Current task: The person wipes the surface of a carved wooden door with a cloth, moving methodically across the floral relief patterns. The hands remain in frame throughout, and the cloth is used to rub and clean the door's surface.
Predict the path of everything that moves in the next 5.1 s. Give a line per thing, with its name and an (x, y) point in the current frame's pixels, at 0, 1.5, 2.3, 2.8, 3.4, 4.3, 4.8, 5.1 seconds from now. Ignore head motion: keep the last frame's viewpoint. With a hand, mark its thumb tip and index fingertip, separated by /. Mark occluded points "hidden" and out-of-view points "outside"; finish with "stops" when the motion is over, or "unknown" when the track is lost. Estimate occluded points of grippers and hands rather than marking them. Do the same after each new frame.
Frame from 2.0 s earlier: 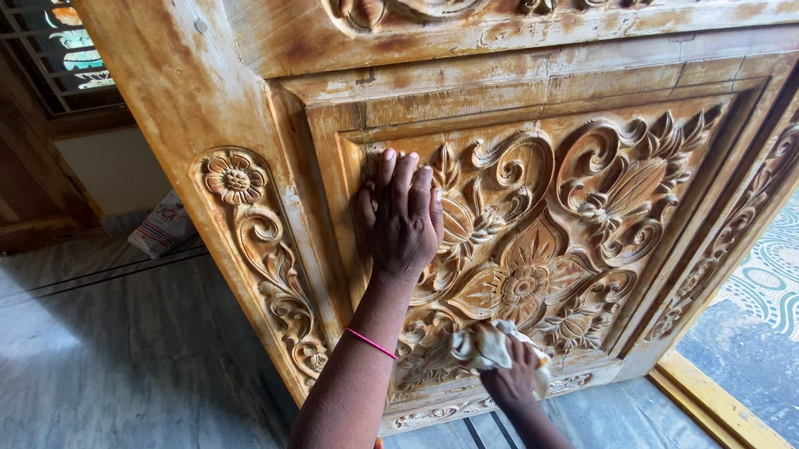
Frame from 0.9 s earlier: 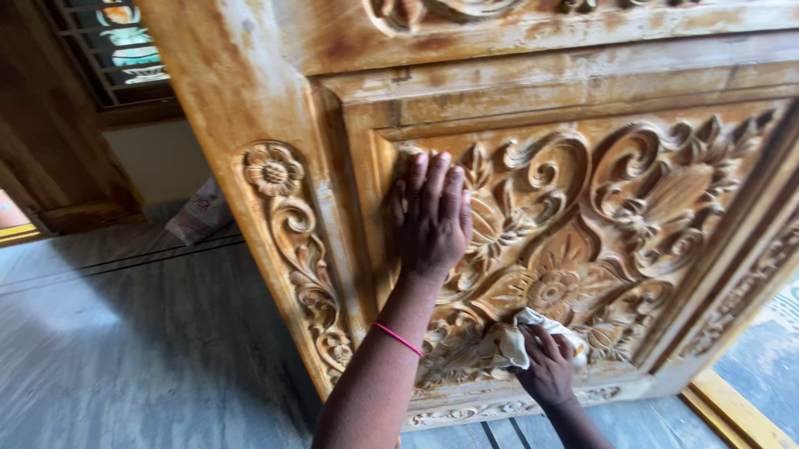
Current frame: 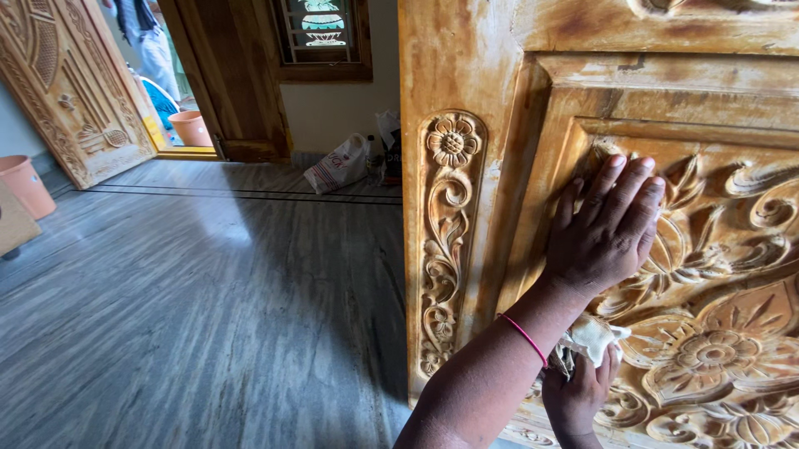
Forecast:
white stained cloth: (589, 342) (606, 340) (602, 356) (603, 357) (617, 382) (601, 376) (593, 343) (586, 341)
right hand: (557, 368)/(573, 351) (610, 362)/(622, 353) (601, 370)/(612, 350) (600, 377)/(609, 359) (599, 378)/(617, 363) (613, 378)/(622, 352) (594, 363)/(595, 334) (589, 365)/(591, 336)

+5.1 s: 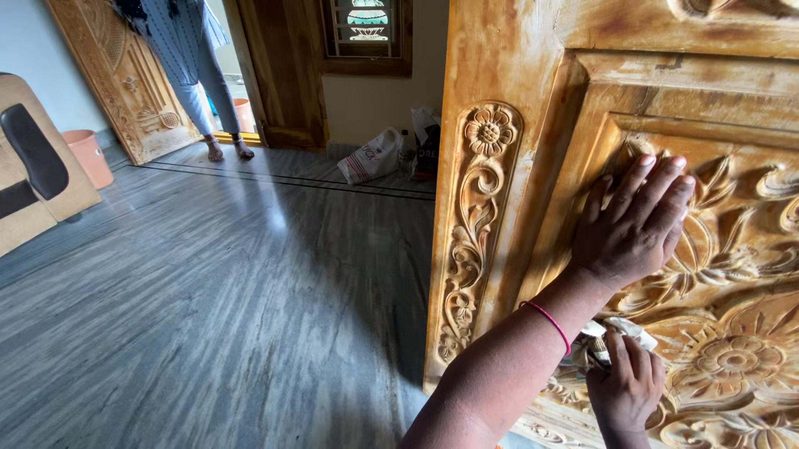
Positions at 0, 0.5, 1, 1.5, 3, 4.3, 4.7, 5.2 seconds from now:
white stained cloth: (609, 340) (627, 381) (639, 389) (601, 346) (637, 383) (720, 412) (638, 377) (624, 351)
left hand: (685, 213)/(689, 179) (698, 205)/(702, 169) (692, 209)/(696, 177) (661, 192)/(665, 164) (730, 235)/(712, 180) (702, 234)/(700, 170) (720, 235)/(700, 176) (718, 229)/(701, 176)
right hand: (611, 365)/(615, 336) (630, 396)/(653, 365) (617, 388)/(635, 362) (609, 372)/(620, 340) (639, 395)/(662, 378) (664, 404)/(664, 396) (644, 398)/(665, 378) (622, 372)/(639, 345)

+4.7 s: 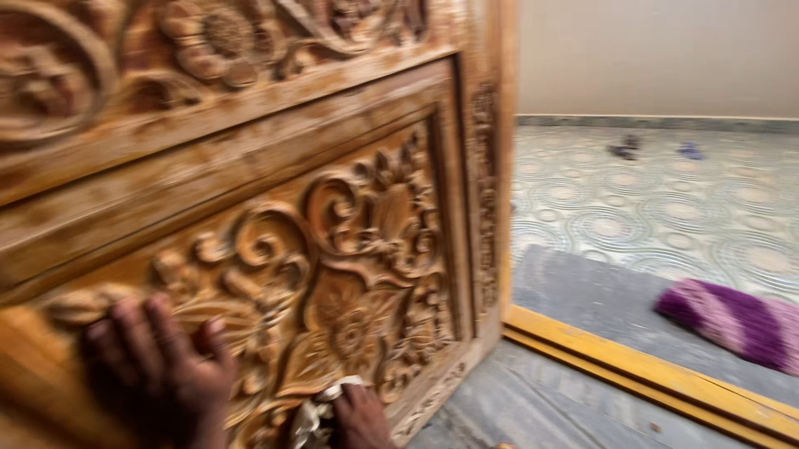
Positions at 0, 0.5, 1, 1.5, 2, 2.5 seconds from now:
white stained cloth: (320, 412) (281, 422) (296, 409) (342, 404) (300, 414) (290, 427)
left hand: (214, 324)/(152, 297) (200, 328)/(143, 303) (205, 327)/(146, 301) (209, 324)/(154, 298) (210, 321)/(153, 297) (157, 355)/(103, 335)
right hand: (335, 421)/(332, 393) (294, 437)/(284, 409) (309, 418)/(303, 403) (343, 388)/(338, 375) (314, 412)/(298, 396) (301, 448)/(290, 437)

